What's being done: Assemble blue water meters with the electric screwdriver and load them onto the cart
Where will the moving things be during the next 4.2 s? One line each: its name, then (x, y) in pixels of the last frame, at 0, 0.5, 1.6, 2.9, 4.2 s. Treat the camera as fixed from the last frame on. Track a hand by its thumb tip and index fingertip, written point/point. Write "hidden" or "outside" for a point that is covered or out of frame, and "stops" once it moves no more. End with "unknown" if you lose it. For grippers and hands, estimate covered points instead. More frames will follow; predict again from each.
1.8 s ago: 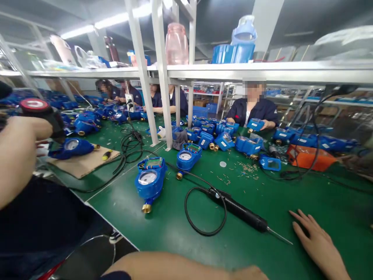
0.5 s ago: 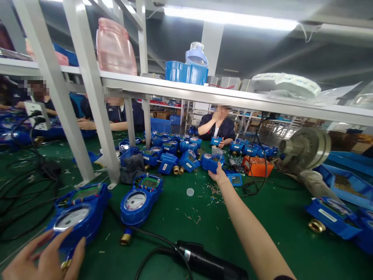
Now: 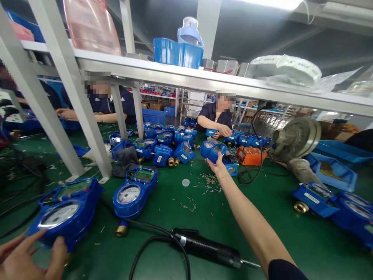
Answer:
black electric screwdriver: (207, 248) (207, 248) (198, 238) (280, 210) (328, 261)
blue water meter with display cover: (212, 150) (234, 214) outside outside outside
right hand: (219, 152)/(215, 154) (263, 200)/(248, 203) (209, 258)/(201, 241) (286, 196)/(272, 195) unknown

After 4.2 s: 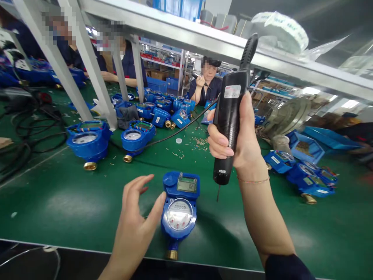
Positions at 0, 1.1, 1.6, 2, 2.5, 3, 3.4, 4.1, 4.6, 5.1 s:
black electric screwdriver: (228, 127) (197, 133) (195, 135) (193, 136) (191, 136) (199, 132) (200, 132) (184, 156) (178, 152) (130, 127)
blue water meter with display cover: (180, 206) (154, 196) stops
left hand: (165, 197)/(156, 179) (153, 185)/(142, 173) (154, 187)/(143, 173) (154, 187)/(144, 173) (154, 187)/(145, 173) (153, 185)/(143, 173) (149, 186)/(142, 174) (146, 187)/(142, 174) (146, 187)/(140, 175) (150, 203)/(138, 187)
right hand: (243, 89)/(209, 118) (185, 125)/(187, 128) (180, 135)/(184, 141) (203, 130)/(180, 132) (208, 125)/(181, 137) (213, 118)/(190, 126) (186, 130)/(182, 136) (158, 157)/(164, 153) (154, 156)/(163, 161) (107, 125)/(120, 128)

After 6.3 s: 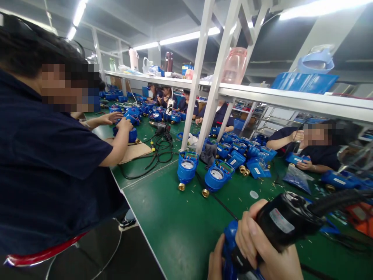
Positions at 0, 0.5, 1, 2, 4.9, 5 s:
black electric screwdriver: (274, 229) (270, 222) (241, 170) (229, 170) outside outside
blue water meter with display cover: (234, 250) (243, 278) (243, 271) (242, 265) outside outside
left hand: (238, 268)/(222, 232) outside/(219, 240) (234, 274)/(216, 234) outside/(218, 230) unknown
right hand: (241, 212)/(249, 216) (239, 215)/(246, 221) (247, 154)/(247, 156) (222, 170)/(225, 171) outside/(322, 273) outside

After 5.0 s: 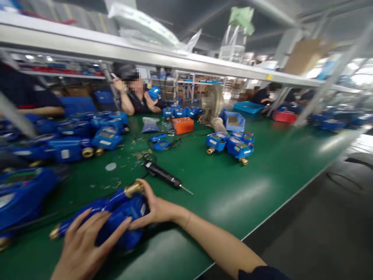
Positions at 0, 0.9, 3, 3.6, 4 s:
black electric screwdriver: (163, 175) (163, 175) hidden hidden outside
blue water meter with display cover: (114, 219) (82, 245) hidden hidden (64, 259)
left hand: (113, 231)/(131, 223) (86, 261)/(94, 235) unknown
right hand: (128, 241)/(136, 182) (87, 266)/(113, 222) unknown

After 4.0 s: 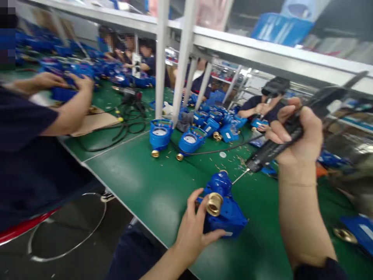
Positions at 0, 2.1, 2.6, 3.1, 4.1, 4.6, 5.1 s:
black electric screwdriver: (288, 131) hidden hidden (296, 186) (283, 182) (290, 181) (288, 184)

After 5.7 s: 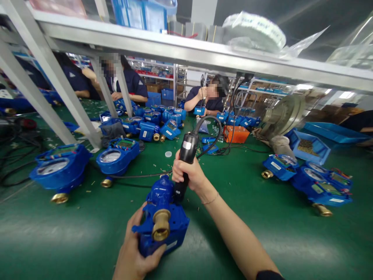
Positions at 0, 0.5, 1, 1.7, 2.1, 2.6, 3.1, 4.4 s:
black electric screwdriver: (185, 166) (207, 161) (195, 186) (200, 190) (195, 183) (195, 167) (190, 168) (147, 156)
blue water meter with display cover: (163, 218) (163, 221) (161, 221) (164, 219) (163, 220) (153, 231) (166, 233) (166, 211)
left hand: (160, 239)/(142, 210) (161, 240)/(143, 211) (161, 242)/(144, 210) (162, 242)/(145, 208) (161, 241)/(146, 207) (148, 252)/(166, 219) (174, 218)/(176, 205) (155, 210)/(167, 187)
right hand: (173, 166)/(178, 162) (193, 156)/(196, 150) (181, 184)/(185, 174) (186, 182)/(191, 180) (184, 176)/(188, 171) (183, 162)/(182, 157) (181, 159)/(185, 157) (123, 163)/(132, 155)

